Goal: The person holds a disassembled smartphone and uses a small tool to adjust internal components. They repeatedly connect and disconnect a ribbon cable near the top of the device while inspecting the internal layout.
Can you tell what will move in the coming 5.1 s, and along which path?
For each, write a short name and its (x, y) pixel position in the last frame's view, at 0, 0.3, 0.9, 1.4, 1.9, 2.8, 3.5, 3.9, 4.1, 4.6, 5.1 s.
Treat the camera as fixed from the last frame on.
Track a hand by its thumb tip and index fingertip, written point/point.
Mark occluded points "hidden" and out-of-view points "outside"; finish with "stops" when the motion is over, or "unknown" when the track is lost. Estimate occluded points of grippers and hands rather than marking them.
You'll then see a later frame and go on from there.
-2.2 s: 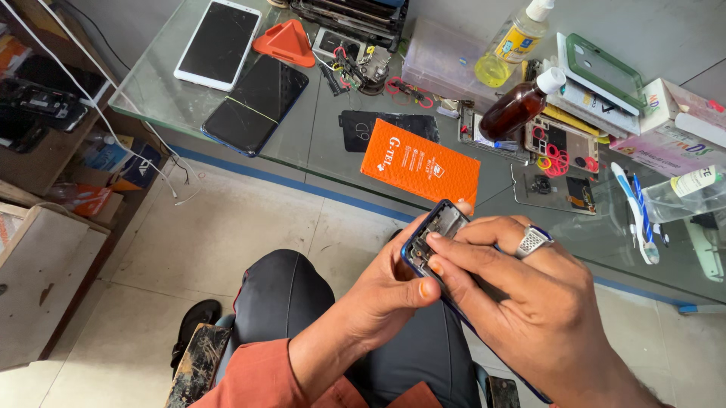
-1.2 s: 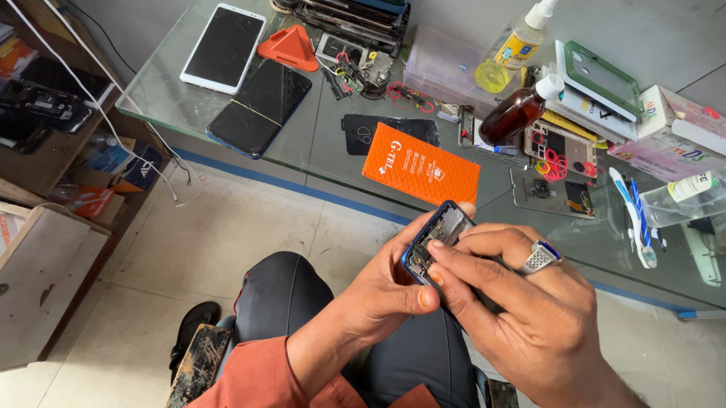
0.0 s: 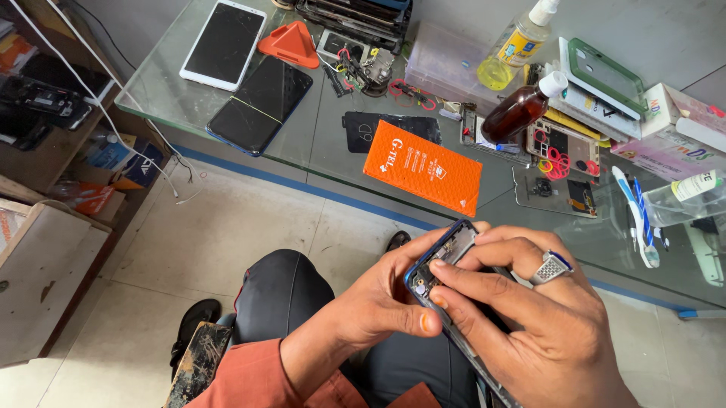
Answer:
disassembled blue smartphone: (479, 307) (476, 321) (463, 331) (462, 350) (459, 353) (453, 336) (459, 326) (468, 329) (467, 330) (467, 329) (471, 325)
left hand: (434, 328)/(475, 230) (438, 307)/(462, 255) (412, 283)/(442, 264) (425, 312)/(447, 290) (425, 309)/(443, 297) (409, 282)/(435, 264) (406, 291)/(428, 250) (416, 302)/(434, 256) (420, 306)/(433, 260) (431, 322)/(439, 255) (438, 322)/(449, 262)
right hand: (440, 298)/(443, 266) (450, 291)/(446, 263) (438, 296)/(440, 229) (451, 310)/(442, 278) (448, 302)/(437, 282) (456, 310)/(453, 295) (462, 307)/(455, 266) (447, 307)/(443, 268) (446, 302)/(440, 255) (452, 297)/(446, 255) (442, 297)/(501, 229)

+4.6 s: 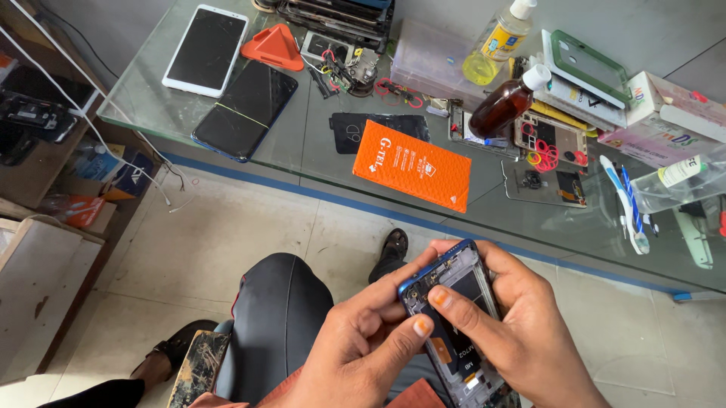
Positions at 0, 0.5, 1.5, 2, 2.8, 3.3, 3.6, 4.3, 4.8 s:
disassembled blue smartphone: (464, 328) (467, 324) (470, 339) (471, 344) (479, 357) (483, 363) (483, 361) (473, 355) (455, 322)
left hand: (427, 324)/(433, 255) (434, 323)/(443, 261) (439, 335)/(451, 280) (442, 339)/(454, 279) (431, 338)/(453, 287) (436, 351)/(459, 297) (438, 355)/(456, 296) (427, 324)/(447, 295) (411, 274)/(424, 259)
right hand: (447, 296)/(440, 254) (437, 297)/(493, 227) (446, 307)/(454, 274) (450, 302)/(457, 273) (480, 311)/(461, 263) (497, 316)/(474, 265) (487, 307)/(469, 266) (469, 295)/(456, 257) (474, 289)/(456, 274)

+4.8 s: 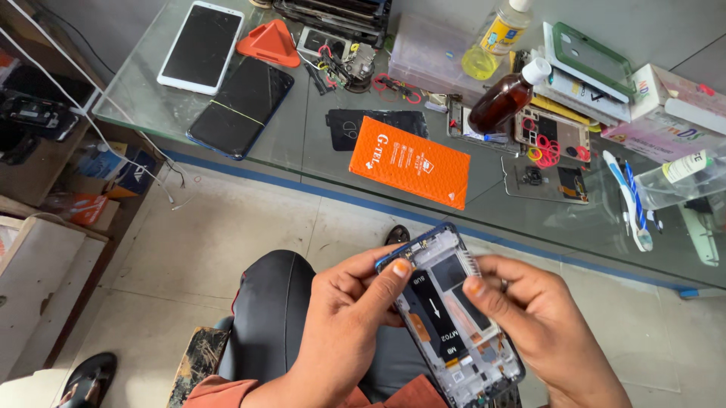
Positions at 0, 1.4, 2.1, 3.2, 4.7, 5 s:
disassembled blue smartphone: (449, 315) (426, 290) (440, 301) (443, 304) (441, 297) (442, 305)
left hand: (403, 268)/(417, 252) (375, 241)/(393, 251) (375, 236)/(398, 259) (383, 240)/(405, 259) (389, 247)/(404, 265) (397, 261)/(412, 274)
right hand: (468, 281)/(450, 267) (455, 298)/(440, 254) (493, 322)/(493, 252) (474, 337)/(473, 328) (460, 324)/(470, 290) (428, 291)/(433, 252)

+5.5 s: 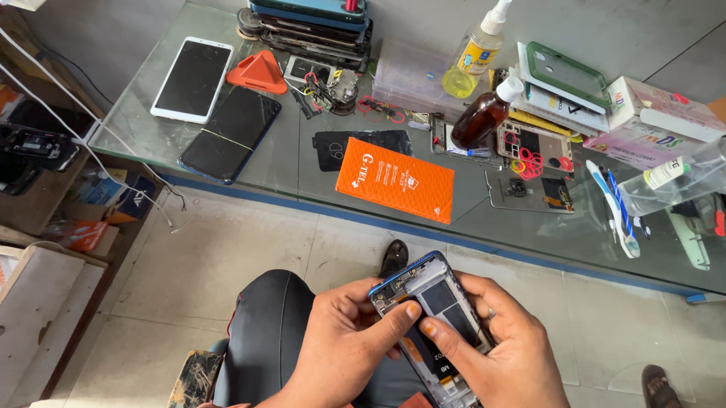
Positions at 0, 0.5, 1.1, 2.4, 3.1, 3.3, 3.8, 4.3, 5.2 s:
disassembled blue smartphone: (440, 332) (447, 348) (447, 341) (427, 320) (422, 328) (418, 321) (419, 325) (428, 317) (430, 325)
left hand: (413, 309)/(416, 306) (422, 321)/(423, 318) (408, 275)/(420, 302) (408, 255)/(419, 268) (409, 261)/(414, 273) (413, 262)/(413, 274) (420, 278)/(408, 295) (433, 265)/(420, 284) (426, 254)/(420, 282)
right hand: (434, 325)/(440, 278) (447, 296)/(444, 258) (440, 268)/(432, 255) (432, 245)/(423, 250) (428, 256)/(418, 258) (427, 257)/(418, 257) (433, 268)/(424, 270) (450, 259)/(444, 257) (450, 259)/(438, 263)

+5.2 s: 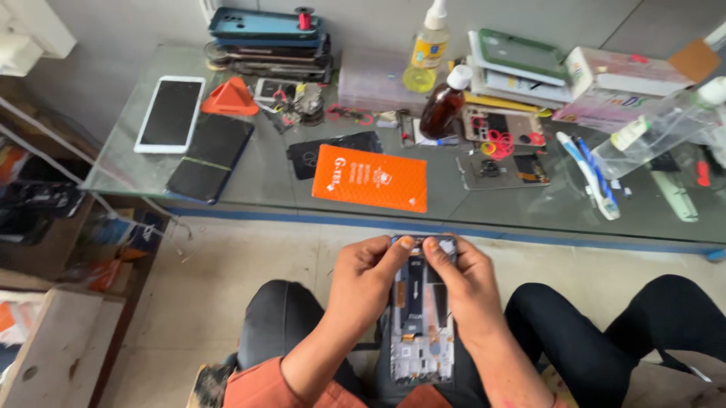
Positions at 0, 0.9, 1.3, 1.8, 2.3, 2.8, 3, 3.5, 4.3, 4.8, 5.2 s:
disassembled blue smartphone: (422, 309) (427, 308) (426, 305) (432, 301) (427, 297) (432, 286) (434, 282) (427, 268) (420, 243) (429, 249) (423, 241)
left hand: (407, 243)/(406, 270) (405, 244)/(415, 267) (405, 244)/(405, 275) (406, 244)/(410, 272) (409, 243)/(406, 271) (420, 251)/(422, 257) (424, 250)/(425, 256) (403, 237)/(411, 239) (392, 221)/(398, 218) (381, 224)/(387, 239) (371, 232)/(379, 242)
right hand: (432, 243)/(422, 249) (428, 247)/(422, 253) (429, 244)/(420, 245) (434, 245)/(425, 244) (430, 243)/(422, 243) (437, 238)/(430, 237) (439, 236)/(433, 235) (434, 240)/(429, 239) (438, 256)/(436, 240) (455, 251)/(456, 230) (489, 252)/(499, 227)

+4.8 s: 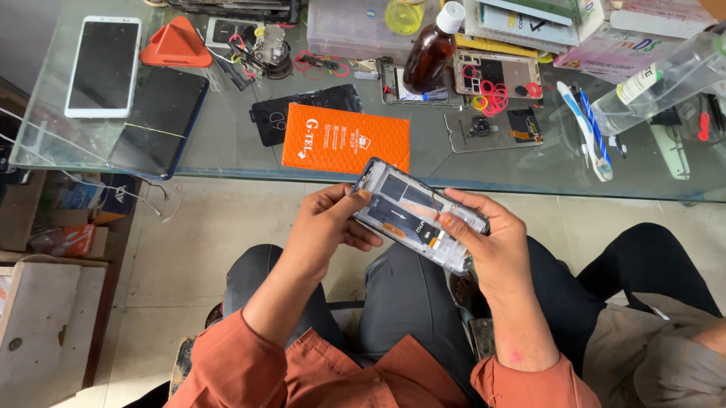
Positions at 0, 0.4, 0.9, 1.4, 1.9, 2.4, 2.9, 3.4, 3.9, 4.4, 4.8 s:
disassembled blue smartphone: (415, 216) (409, 209) (399, 201) (400, 210) (401, 221) (409, 230) (413, 233) (412, 231) (425, 235) (426, 264) (426, 282)
small black speaker module: (480, 127) (480, 127) (480, 127) (480, 127) (480, 127) (479, 121) (505, 128) (494, 150) (496, 186) (466, 230) (457, 246)
left hand: (362, 191)/(369, 206) (351, 199)/(360, 210) (345, 196)/(353, 206) (344, 204)/(350, 214) (347, 212)/(355, 226) (355, 220)/(360, 235) (359, 224)/(362, 239) (359, 222)/(365, 236) (369, 225)/(373, 240) (376, 235)/(382, 249) (382, 242)/(392, 255)
right hand: (443, 219)/(446, 194) (480, 224)/(493, 194) (478, 342)/(497, 304) (525, 278)/(533, 249) (492, 132)/(491, 106) (489, 128)/(487, 122) (512, 110)/(513, 108) (508, 146)/(512, 123) (516, 178)/(518, 159) (485, 223)/(481, 203) (469, 244)/(464, 215)

